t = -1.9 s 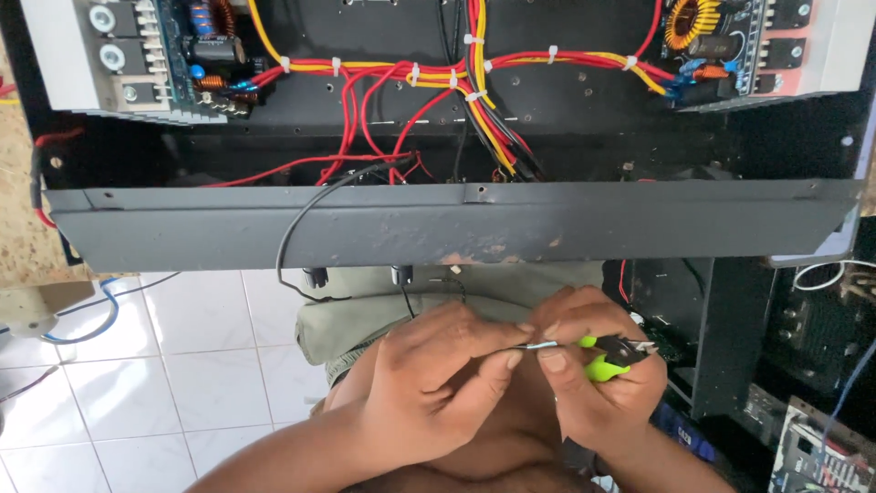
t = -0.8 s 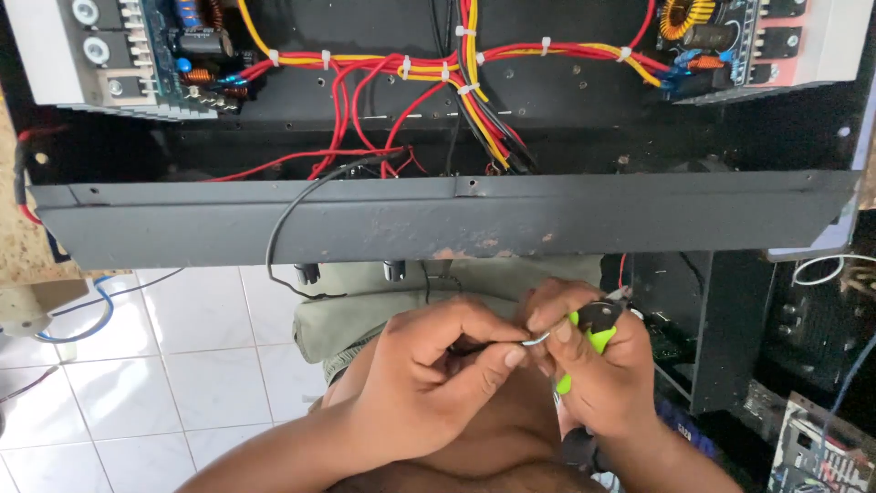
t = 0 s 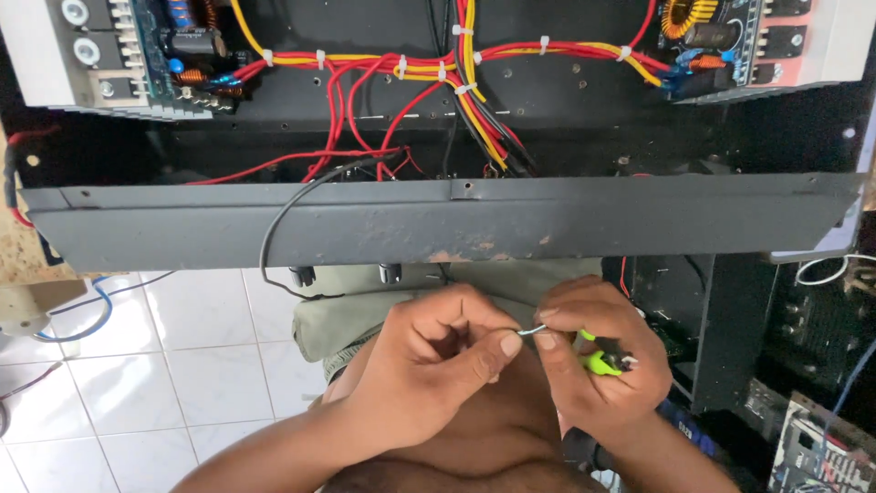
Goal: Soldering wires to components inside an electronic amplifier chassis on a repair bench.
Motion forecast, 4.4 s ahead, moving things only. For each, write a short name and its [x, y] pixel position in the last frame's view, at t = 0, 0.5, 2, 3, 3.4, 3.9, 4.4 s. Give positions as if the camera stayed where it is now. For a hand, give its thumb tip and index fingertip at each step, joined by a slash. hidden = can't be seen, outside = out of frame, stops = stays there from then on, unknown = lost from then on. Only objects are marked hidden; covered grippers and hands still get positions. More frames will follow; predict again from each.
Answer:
green-handled wire cutters: [605, 356] [597, 343] [590, 375] [567, 311] [566, 388] [556, 400] [578, 408]
thin black cable with stripped end: [523, 331] [518, 332] [551, 308] [545, 350] [551, 346] [539, 331] [538, 333]
left hand: [516, 341]/[513, 348] [507, 336]/[514, 334] [547, 316]/[549, 314] [533, 354]/[548, 365] [531, 353]/[537, 333] [528, 334]/[522, 331] [522, 338]/[531, 337]
right hand: [544, 333]/[548, 319] [547, 330]/[541, 331] [594, 324]/[585, 301] [581, 368]/[575, 329] [572, 348]/[569, 361] [560, 339]/[559, 325] [556, 318]/[546, 336]

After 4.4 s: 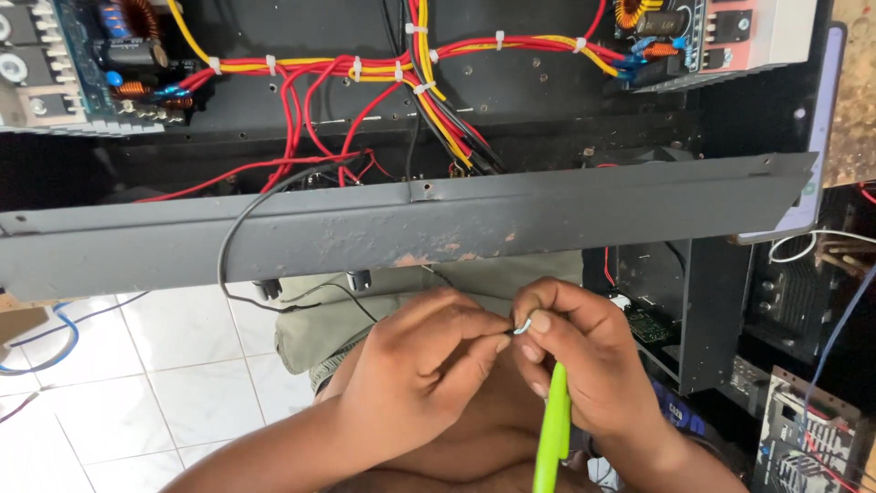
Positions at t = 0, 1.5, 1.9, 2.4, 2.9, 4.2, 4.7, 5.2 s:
green-handled wire cutters: [557, 404] [534, 377] [538, 381] [532, 376] [538, 385] [541, 389] [539, 381] [550, 412]
thin black cable with stripped end: [513, 331] [502, 306] [500, 310] [503, 312] [514, 327] [509, 322] [513, 311] [483, 279]
left hand: [496, 339]/[506, 336] [485, 307]/[498, 332] [485, 304]/[492, 342] [488, 298]/[470, 342] [501, 327]/[522, 309] [487, 319]/[494, 313] [510, 310]/[508, 307] [479, 288]/[502, 291]
right hand: [531, 315]/[523, 334] [522, 302]/[510, 310] [512, 305]/[510, 319] [520, 306]/[509, 308] [524, 321]/[526, 339] [540, 320]/[530, 330] [537, 311]/[532, 327] [550, 430]/[514, 402]

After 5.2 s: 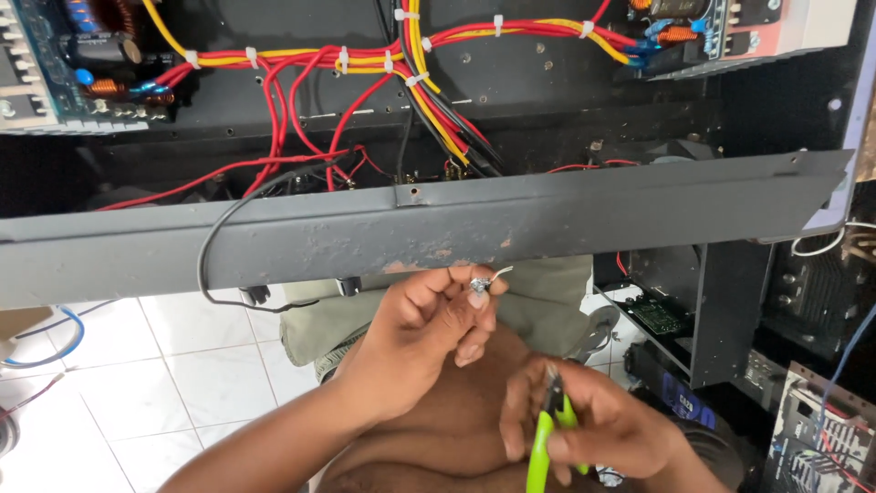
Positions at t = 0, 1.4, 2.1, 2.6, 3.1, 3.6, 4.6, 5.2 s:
green-handled wire cutters: [550, 422] [570, 317] [559, 320] [587, 346] [577, 379] [569, 383] [584, 347] [570, 331]
thin black cable with stripped end: [483, 283] [510, 329] [502, 323] [500, 332] [502, 330] [500, 325] stops
left hand: [479, 294]/[503, 295] [507, 349]/[509, 334] [497, 332]/[503, 329] [492, 339]/[501, 335] [487, 332]/[490, 335] [485, 325]/[482, 329] [489, 326]/[493, 329] [488, 323]/[491, 317]
right hand: [550, 443]/[514, 409] [585, 330]/[547, 280] [527, 311]/[514, 275] [531, 331]/[531, 303] [516, 332]/[527, 327] [512, 341]/[527, 333] [526, 325]/[526, 319] [528, 321]/[520, 334]

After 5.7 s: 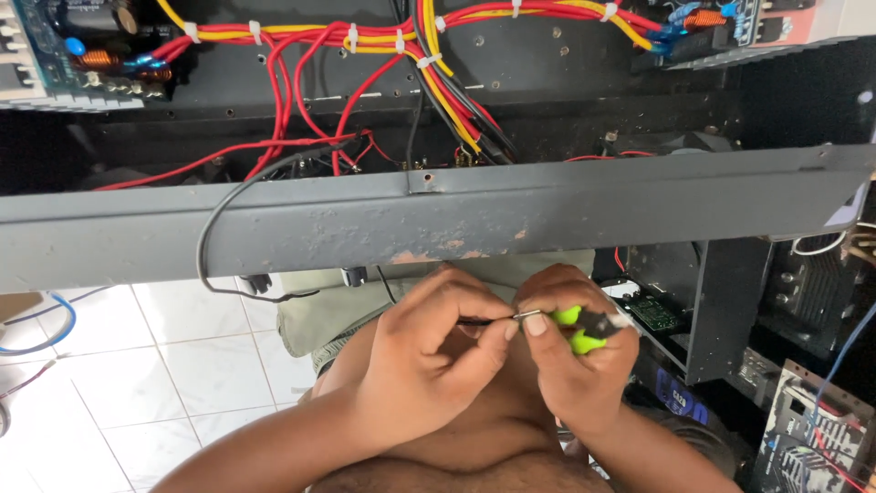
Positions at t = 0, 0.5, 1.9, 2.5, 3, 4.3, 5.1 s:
green-handled wire cutters: [584, 327] [587, 315] [553, 325] [535, 333] [563, 310] [563, 323] [555, 325]
thin black cable with stripped end: [509, 318] [517, 312] [518, 329] [515, 329] [514, 349] [489, 318] [496, 326]
left hand: [506, 320]/[505, 321] [510, 314]/[512, 321] [508, 328]/[515, 334] [502, 326]/[501, 344] [501, 340]/[511, 365] [473, 325]/[489, 339] [489, 338]/[494, 327]
right hand: [530, 310]/[525, 312] [540, 321]/[526, 304] [532, 303]/[503, 271] [535, 317]/[490, 277] [524, 306]/[502, 269] [530, 315]/[521, 289] [511, 321]/[515, 314]

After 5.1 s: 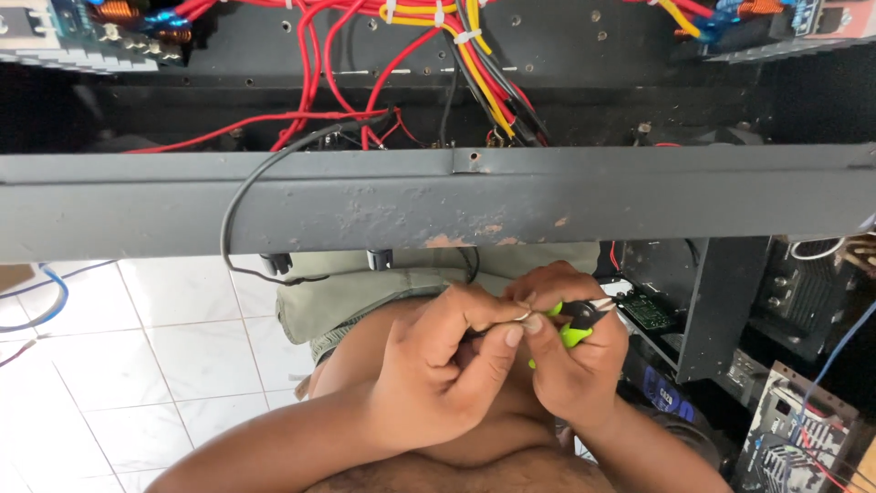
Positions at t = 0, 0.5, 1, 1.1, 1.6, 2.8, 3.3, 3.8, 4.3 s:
green-handled wire cutters: [575, 320] [581, 320] [536, 315] [537, 314] [537, 316] [545, 320] [601, 300] [588, 309] [652, 334]
thin black cable with stripped end: [516, 319] [511, 316] [502, 282] [505, 282] [509, 285] [507, 304] [517, 320] [498, 294] [529, 317]
left hand: [511, 331]/[516, 321] [512, 327]/[514, 315] [497, 299]/[510, 311] [500, 298]/[514, 310] [505, 300]/[512, 311] [520, 316]/[521, 311] [518, 328]/[509, 332] [513, 310]/[513, 293] [516, 328]/[525, 327]
right hand: [530, 315]/[533, 308] [537, 320]/[537, 316] [520, 294]/[511, 257] [520, 292]/[511, 256] [521, 297]/[512, 258] [524, 295]/[506, 253] [567, 279]/[543, 258] [556, 303]/[546, 276] [570, 315]/[553, 307]

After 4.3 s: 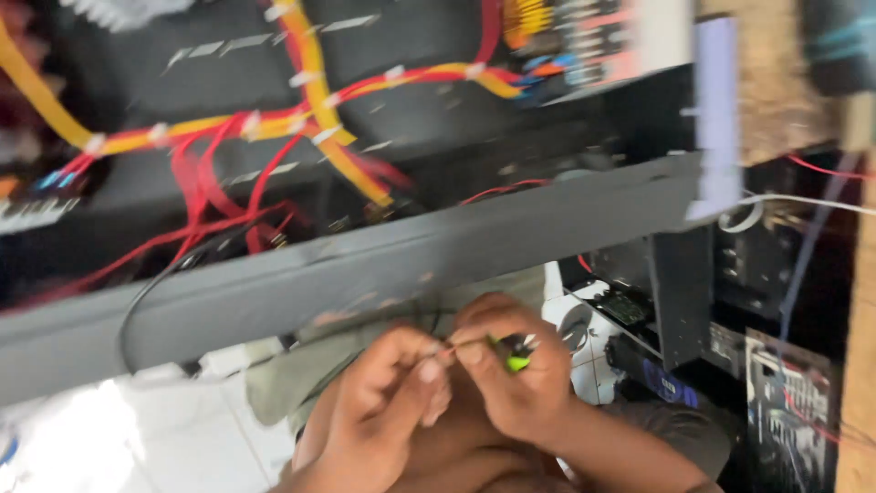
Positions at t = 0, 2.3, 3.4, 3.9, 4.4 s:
green-handled wire cutters: [513, 353] outside hidden hidden hidden
thin black cable with stripped end: [441, 355] [472, 350] [483, 334] [491, 332] [479, 322]
left hand: [432, 368]/[445, 364] [471, 362]/[500, 356] [489, 351]/[494, 324] [488, 348]/[492, 336] [476, 340]/[480, 331]
right hand: [471, 346]/[460, 341] outside [521, 329]/[510, 308] [516, 320]/[497, 323] [524, 329]/[544, 310]

